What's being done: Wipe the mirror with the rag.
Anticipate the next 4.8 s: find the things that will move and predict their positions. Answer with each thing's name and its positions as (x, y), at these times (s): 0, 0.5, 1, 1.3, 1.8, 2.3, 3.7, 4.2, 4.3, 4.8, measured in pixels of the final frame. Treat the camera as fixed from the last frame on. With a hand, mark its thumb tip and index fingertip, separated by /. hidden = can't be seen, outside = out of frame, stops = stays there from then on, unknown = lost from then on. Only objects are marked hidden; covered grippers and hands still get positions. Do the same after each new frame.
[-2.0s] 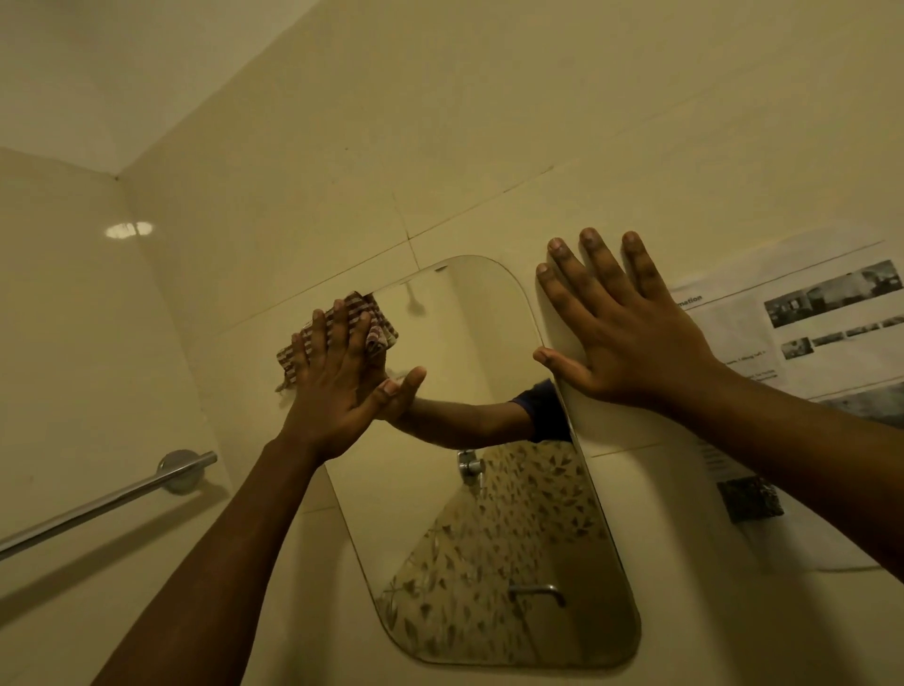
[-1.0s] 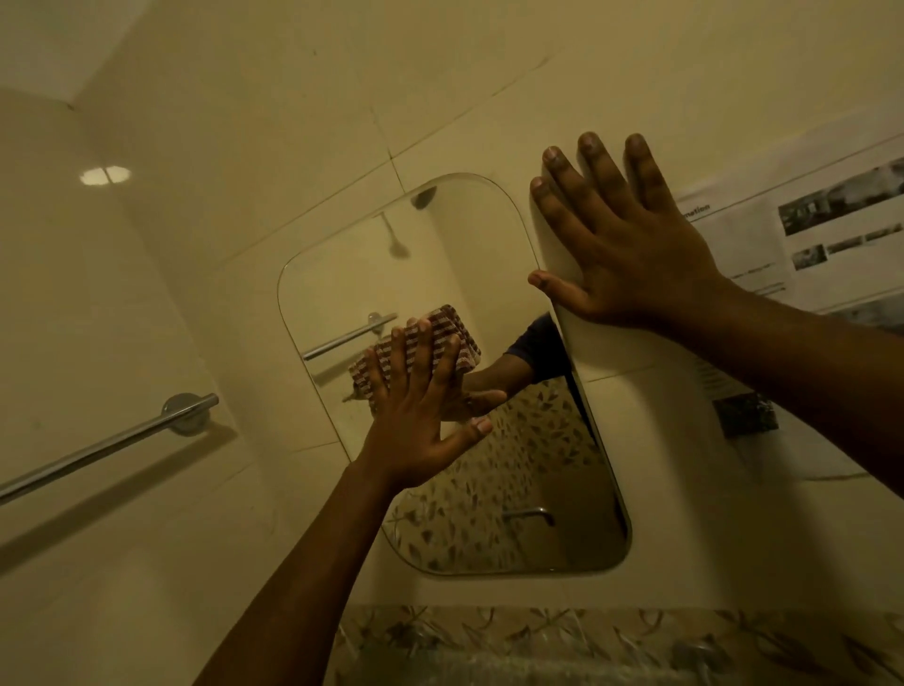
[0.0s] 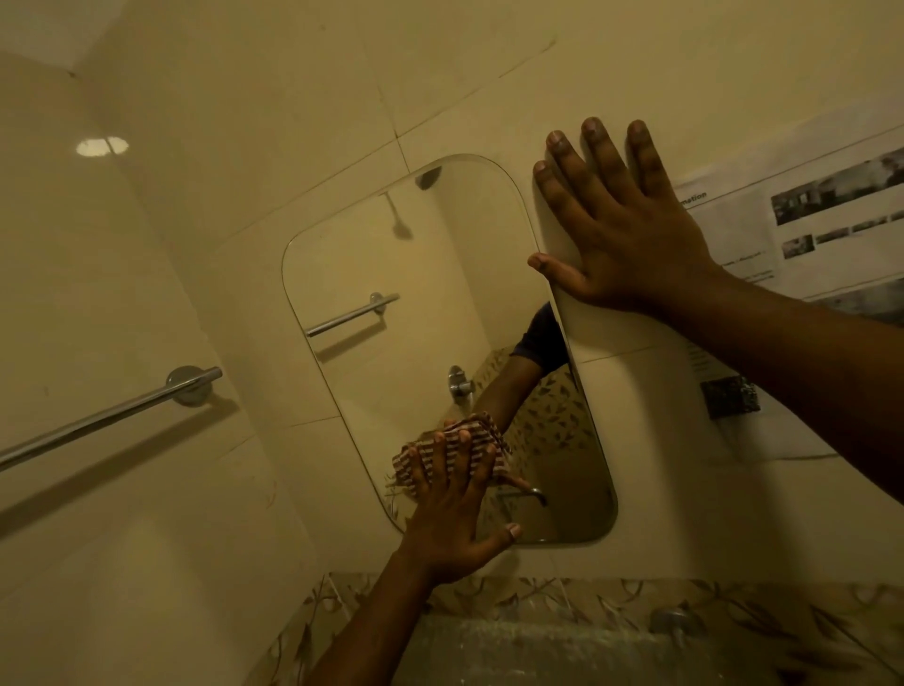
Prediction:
striped checkered rag: (451, 454) (476, 513) (460, 529) (399, 480) (319, 279) (325, 252) (433, 453) (475, 478) (484, 483) (531, 512)
left hand: (513, 521)/(481, 444) (533, 586)/(505, 507) (503, 593)/(488, 522) (448, 523)/(420, 464) (368, 326)/(342, 263) (386, 290)/(344, 226) (497, 510)/(454, 437) unknown

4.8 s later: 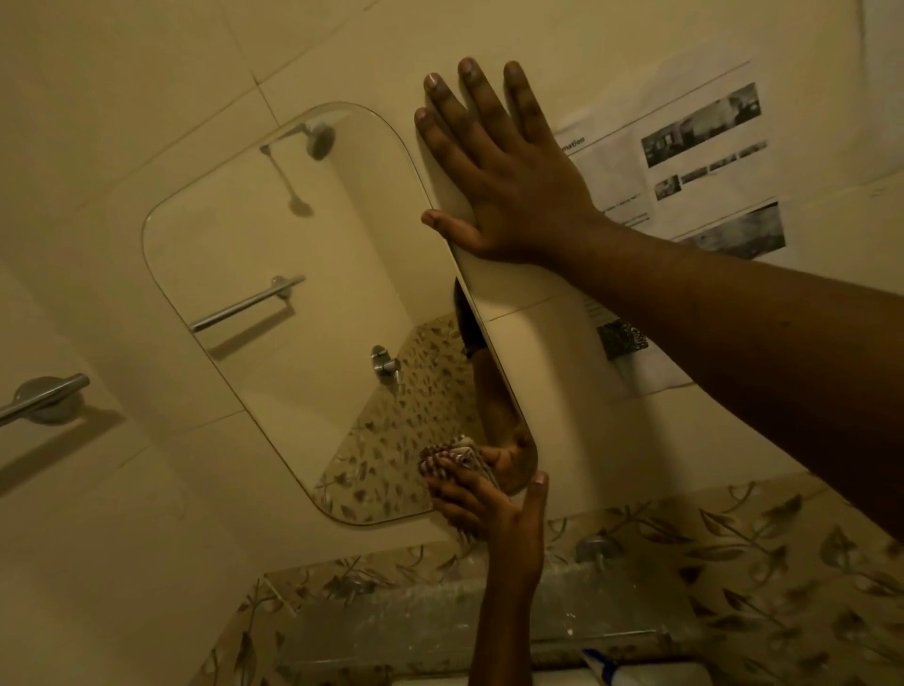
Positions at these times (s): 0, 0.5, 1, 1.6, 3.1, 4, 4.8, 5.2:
striped checkered rag: (458, 474) (496, 483) (478, 445) (384, 268) (191, 220) (203, 283) (240, 339) (259, 368)
left hand: (546, 461)/(443, 461) (587, 502)/(508, 456) (539, 483)/(510, 426) (456, 305)/(424, 237) (277, 279)/(230, 195) (289, 337)/(227, 257) (314, 388)/(265, 318) (329, 414)/(282, 347)
right hand: (427, 205)/(430, 92) (428, 203)/(431, 91) (429, 204)/(432, 92) (438, 186)/(431, 94) (430, 212)/(432, 94) stops

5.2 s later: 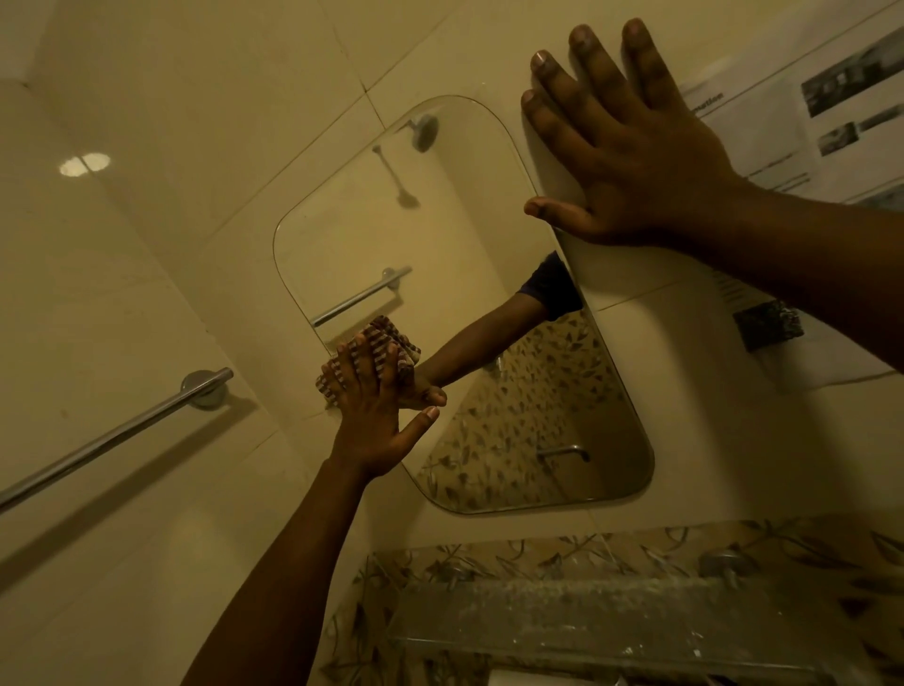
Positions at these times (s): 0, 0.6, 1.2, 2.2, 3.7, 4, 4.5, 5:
striped checkered rag: (369, 362) (392, 398) (427, 447) (470, 498) (565, 419) (542, 374) (471, 246) (427, 165)
left hand: (431, 407)/(388, 343) (458, 443)/(412, 379) (493, 495)/(441, 435) (529, 556)/(498, 484) (632, 469)/(605, 402) (615, 427)/(587, 356) (553, 284)/(519, 209) (514, 206)/(474, 122)
right hand: (533, 196)/(539, 67) (534, 196)/(538, 68) (533, 194)/(539, 67) (530, 191)/(539, 67) (531, 192)/(538, 69) (532, 191)/(539, 67) (552, 170)/(538, 70) (531, 198)/(534, 74)

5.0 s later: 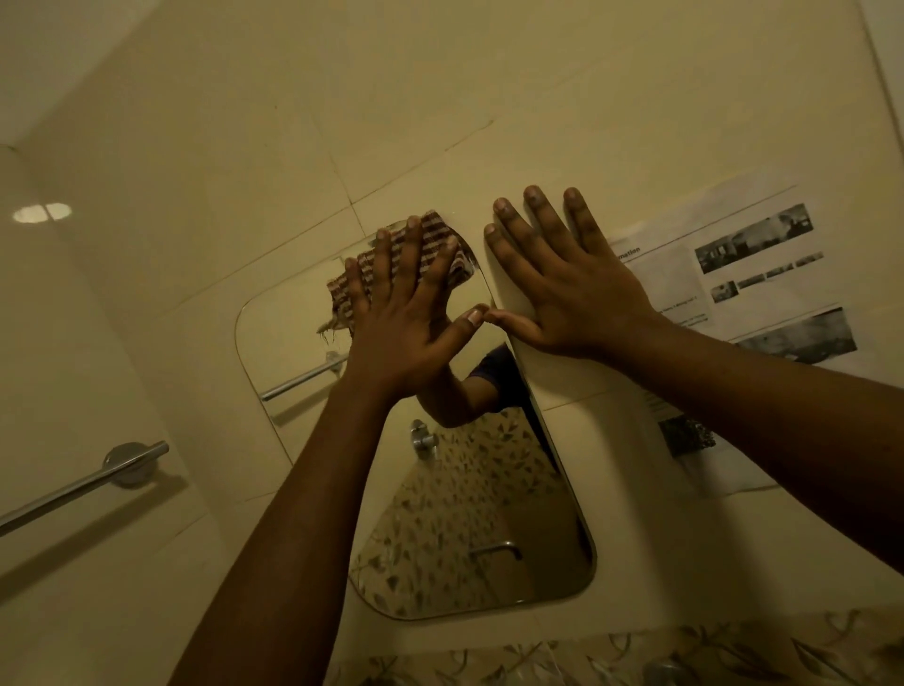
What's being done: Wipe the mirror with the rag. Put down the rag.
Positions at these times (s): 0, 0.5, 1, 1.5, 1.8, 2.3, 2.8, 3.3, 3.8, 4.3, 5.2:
striped checkered rag: (400, 272) (324, 286) (327, 321) (383, 448) (410, 503) (433, 534) (437, 536) (518, 588) (611, 584) (764, 680) outside
left hand: (474, 314)/(444, 241) (392, 330)/(362, 258) (398, 371)/(363, 297) (449, 511)/(420, 436) (476, 561)/(445, 486) (479, 563)/(463, 510) (468, 551)/(437, 509) (534, 609)/(526, 575) (609, 591)/(596, 568) (689, 645)/(660, 610) outside
right hand: (489, 307)/(495, 212) (492, 307)/(499, 213) (492, 307)/(499, 213) (490, 307)/(500, 212) (490, 307)/(498, 210) (488, 306)/(497, 209) (490, 306)/(498, 212) (491, 305)/(497, 211) (491, 304)/(498, 210) (492, 303)/(499, 215) outside

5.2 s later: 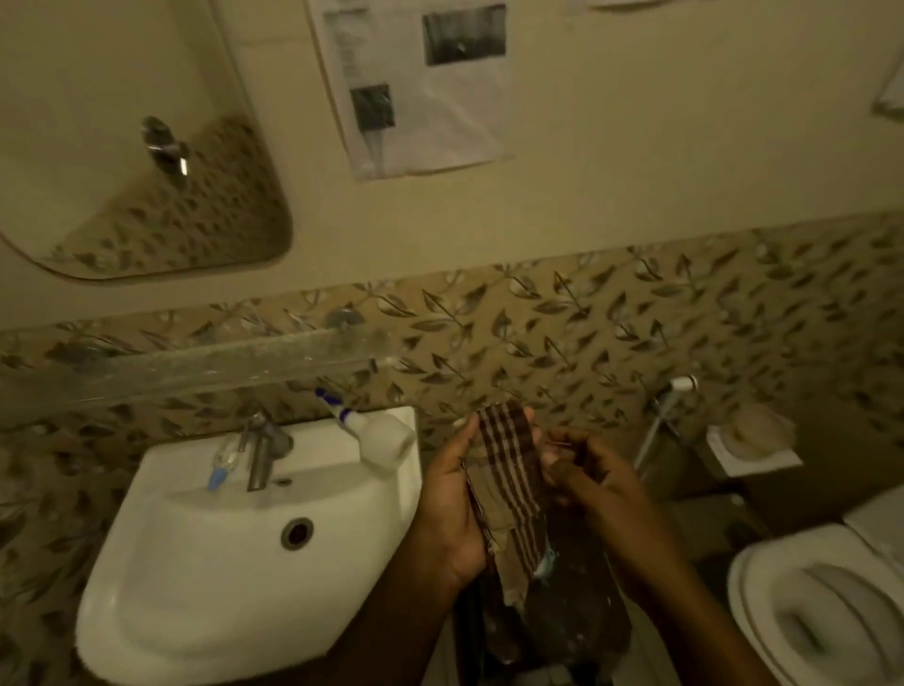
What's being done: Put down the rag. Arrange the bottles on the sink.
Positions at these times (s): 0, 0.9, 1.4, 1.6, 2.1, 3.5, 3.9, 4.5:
striped checkered rag: (508, 495) (533, 507) (522, 519) (522, 527) (520, 518) (523, 541) (526, 535) (521, 520)
left hand: (482, 419)/(532, 423) (520, 477)/(552, 496) (510, 492)/(524, 508) (507, 504)/(510, 507) (507, 493)/(508, 491) (514, 518)/(504, 518) (514, 512)/(507, 520) (501, 397)/(496, 397)
right hand: (545, 456)/(540, 434) (558, 522)/(553, 510) (540, 529)/(538, 521) (543, 534)/(543, 530) (540, 533)/(535, 531) (542, 555)/(548, 552) (557, 538)/(558, 552) (534, 415)/(545, 402)

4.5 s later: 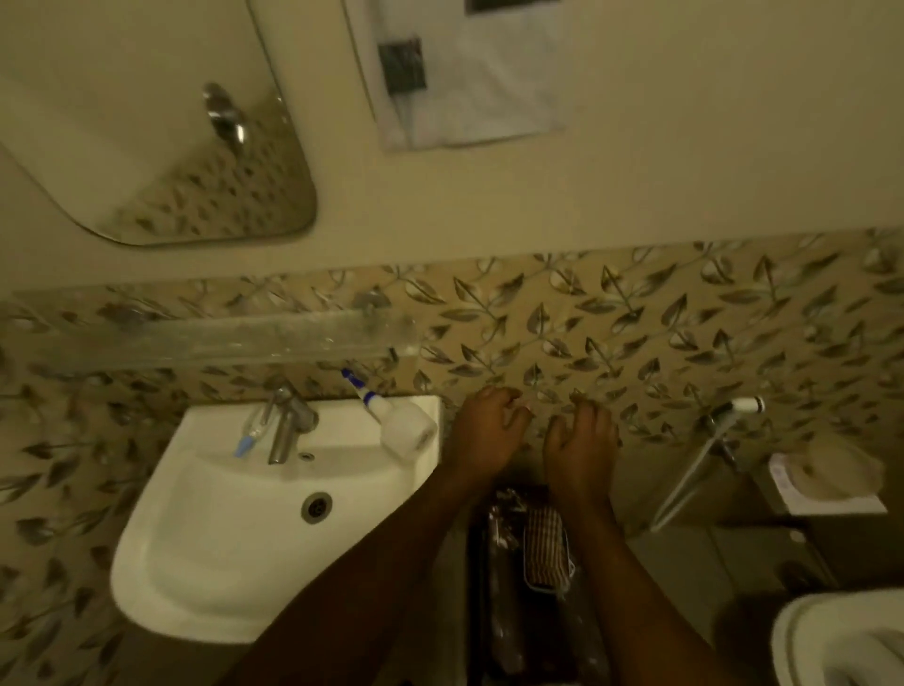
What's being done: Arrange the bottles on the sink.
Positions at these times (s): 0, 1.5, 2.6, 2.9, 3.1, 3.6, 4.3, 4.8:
small clear bottle with light blue cap: (254, 427) (254, 427) (233, 417) (246, 415) (247, 414) (243, 415) (224, 415) (224, 415)
white spray bottle with blue nozzle: (400, 426) (400, 426) (400, 426) (400, 426) (383, 416) (390, 421) (380, 448) (290, 467)
left hand: (526, 402)/(522, 400) (213, 432)/(183, 408) (220, 405)/(223, 409) (232, 404)/(238, 407) (232, 403)/(237, 402) (233, 412)/(221, 400) (275, 436)/(279, 430) (271, 447)/(273, 421)
right hand: (562, 424)/(577, 411) (264, 408)/(264, 358) (298, 446)/(302, 410) (342, 442)/(356, 418) (365, 442)/(388, 403) (376, 447)/(401, 390) (359, 482)/(392, 429) (264, 497)/(291, 427)

